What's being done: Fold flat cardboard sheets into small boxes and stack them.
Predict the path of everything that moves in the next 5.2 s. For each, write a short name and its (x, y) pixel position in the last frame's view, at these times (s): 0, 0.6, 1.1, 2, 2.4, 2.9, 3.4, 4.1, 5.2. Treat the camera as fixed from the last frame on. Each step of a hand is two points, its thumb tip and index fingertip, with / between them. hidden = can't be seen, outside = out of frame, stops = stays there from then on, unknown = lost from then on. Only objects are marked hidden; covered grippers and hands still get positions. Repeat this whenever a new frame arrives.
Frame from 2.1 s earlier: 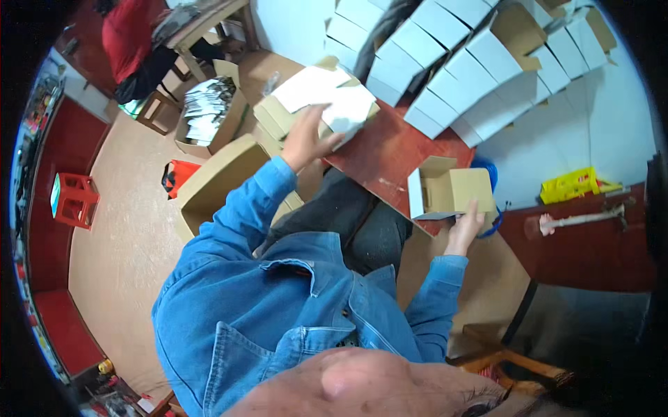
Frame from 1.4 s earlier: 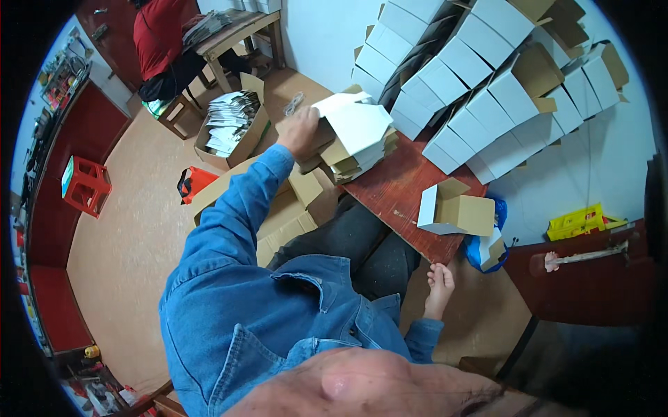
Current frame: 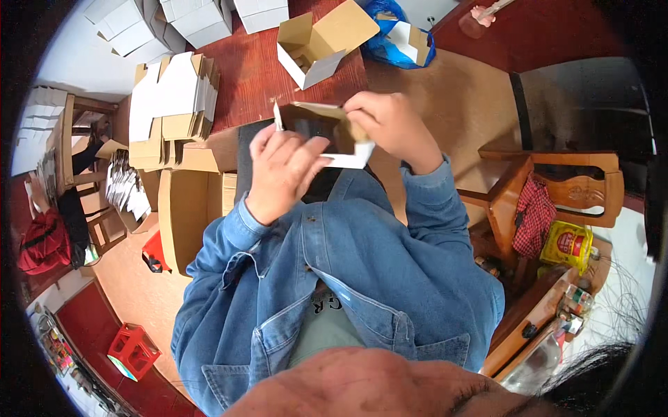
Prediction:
small white cardboard box with brown interior: (324, 133) (312, 152) (321, 154) (324, 166) (320, 160) (328, 165) (316, 145) (436, 44) hidden
left hand: (326, 164)/(325, 137) (310, 152)/(291, 111) (316, 168)/(297, 132) (330, 192)/(300, 143) (328, 186)/(294, 134) (309, 172)/(309, 144) (295, 142)/(290, 141) (303, 77)/(308, 54) (287, 170)/(289, 157)
right hand: (352, 115)/(349, 113) (344, 121)/(336, 115) (331, 141)/(329, 119) (329, 164)/(325, 137) (338, 188)/(319, 145) (359, 124)/(343, 141) (331, 178)/(329, 164) (430, 81)/(431, 67) unknown

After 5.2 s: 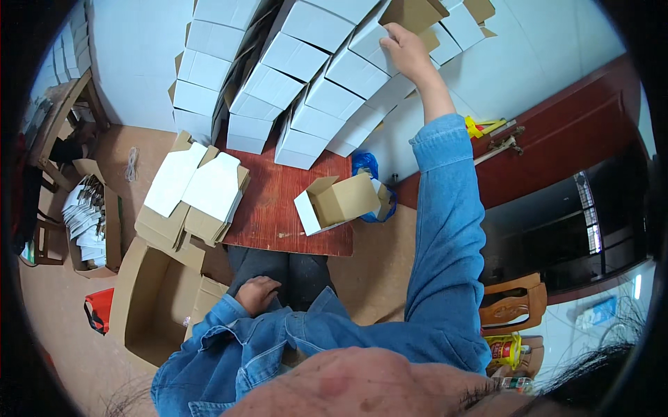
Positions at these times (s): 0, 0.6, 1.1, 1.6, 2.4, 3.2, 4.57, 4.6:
small white cardboard box with brown interior: (331, 204) (331, 204) (332, 197) (448, 18) outside (309, 276) outside outside
left hand: (275, 296)/(280, 286) (275, 297)/(279, 288) (277, 299)/(281, 290) (274, 297)/(279, 288) (272, 295)/(276, 285) (295, 321)/(237, 239) (283, 295)/(276, 267) (282, 293)/(273, 266)
right hand: (382, 39)/(383, 31) (397, 53)/(411, 34) (342, 218)/(341, 214) (500, 36)/(508, 22) outside (356, 235)/(345, 232) outside outside

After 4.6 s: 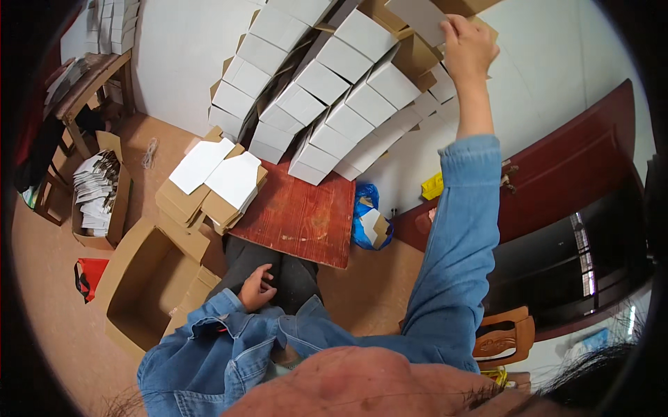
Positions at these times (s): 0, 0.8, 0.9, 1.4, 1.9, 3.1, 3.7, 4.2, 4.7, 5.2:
small white cardboard box with brown interior: (426, 17) (395, 10) (396, 11) (399, 25) hidden hidden hidden hidden hidden hidden
small white folding cardboard box: (213, 176) (213, 176) (213, 176) (213, 176) (213, 176) (234, 188) (301, 290) (341, 272) (324, 290) (318, 298)
left hand: (275, 292)/(271, 266) (270, 286)/(270, 273) (270, 286)/(270, 274) (270, 284)/(271, 274) (223, 215)/(214, 192) (200, 195)/(204, 182) (287, 296)/(293, 280) (322, 284)/(329, 248) (320, 289)/(322, 278) (307, 291)/(316, 272)
right hand: (445, 23)/(447, 19) (404, 14)/(411, 9) (405, 16)/(414, 6) (330, 159)/(323, 138) (298, 306)/(293, 298) (295, 298)/(293, 295) (355, 277)/(350, 265) (357, 273)/(354, 271) (351, 277)/(350, 270) (342, 289)/(341, 276)

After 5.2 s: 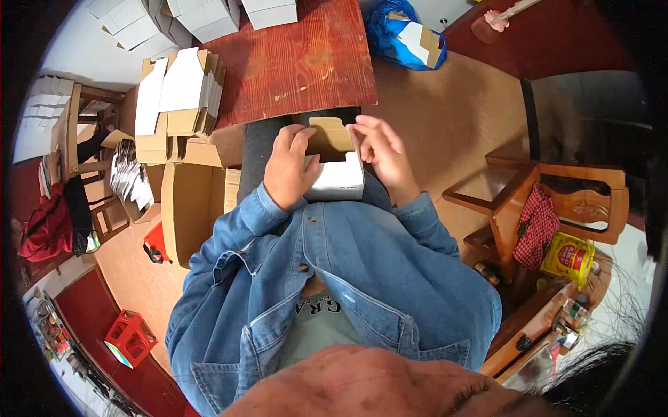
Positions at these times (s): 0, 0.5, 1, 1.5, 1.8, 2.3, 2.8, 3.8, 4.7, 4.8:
small white folding cardboard box: (332, 162) (336, 170) (339, 174) (337, 173) (347, 142) (305, 88) (325, 82) (333, 53) stops
small white folding cardboard box: (175, 94) (175, 94) (175, 94) (175, 94) (175, 94) (175, 94) (175, 94) (240, 163) (322, 140) (322, 139)
left hand: (315, 157)/(314, 129) (329, 197)/(326, 157) (338, 202)/(319, 156) (336, 202)/(316, 145) (329, 196)/(311, 132) (280, 98)/(270, 81) (202, 103)/(167, 95) (213, 144)/(221, 133) (324, 182)/(338, 141) (323, 180)/(335, 141)
right hand: (363, 139)/(360, 120) (351, 151)/(343, 134) (345, 174)/(342, 151) (350, 209)/(335, 165) (400, 111)/(376, 111) (349, 96)/(353, 83) (334, 106)/(338, 94) (318, 126)/(312, 86) (352, 121)/(358, 133) (357, 117)/(357, 122)

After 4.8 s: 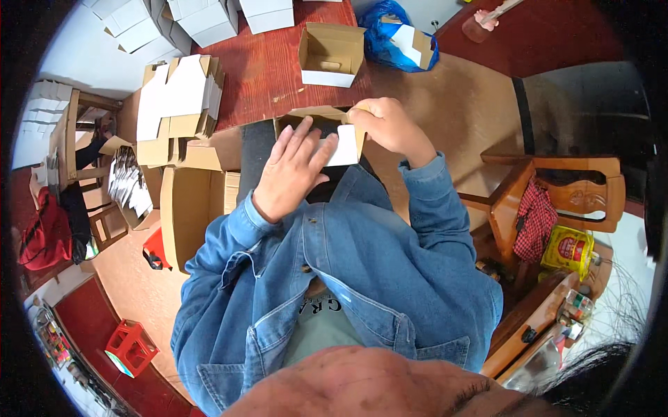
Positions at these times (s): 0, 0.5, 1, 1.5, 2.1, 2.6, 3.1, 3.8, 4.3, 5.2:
small white folding cardboard box: (331, 55) (331, 55) (331, 55) (331, 55) (331, 55) (331, 55) (331, 55) (331, 55) (327, 62) (321, 75)
small white folding cardboard box: (322, 138) (325, 127) (333, 125) (329, 132) (332, 136) (328, 132) (342, 132) (329, 140) (347, 54) (342, 34)
left hand: (324, 176)/(335, 137) (335, 163)/(339, 135) (331, 161)/(317, 106) (325, 161)/(321, 124) (332, 163)/(316, 108) (334, 163)/(299, 105) (326, 177)/(317, 118) (299, 117)/(290, 121) (305, 53)/(298, 52) (303, 65)/(298, 67)
right hand: (355, 114)/(355, 119) (345, 122)/(339, 101) (347, 116)/(347, 95) (350, 111)/(345, 98) (340, 132)/(341, 108) (339, 160)/(335, 109) (384, 110)/(357, 125) (341, 173)/(337, 162) (346, 92)/(348, 74) (340, 69)/(333, 64)

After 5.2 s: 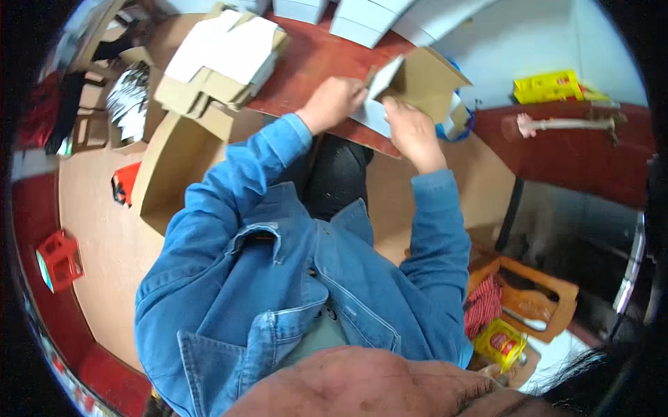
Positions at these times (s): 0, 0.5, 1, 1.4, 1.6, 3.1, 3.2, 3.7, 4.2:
white and brown cardboard box blank: (219, 57) (229, 51) (187, 42) (272, 130) (296, 152) (363, 177) (362, 174) (331, 162) (298, 163)
left hand: (366, 95)/(359, 93) (204, 60)/(176, 40) (177, 67)/(170, 49) (256, 113)/(264, 93) (285, 131)/(291, 114) (342, 198)/(351, 190) (347, 201)/(357, 191) (339, 198)/(336, 190) (291, 159)/(279, 157)
right hand: (395, 117)/(392, 110) (392, 118)/(396, 111) (398, 118)/(405, 87) (375, 131)/(376, 97) (348, 162)/(347, 144) (401, 187)/(398, 187) (403, 184)/(401, 179) (373, 154)/(371, 148) (344, 142)/(336, 143)

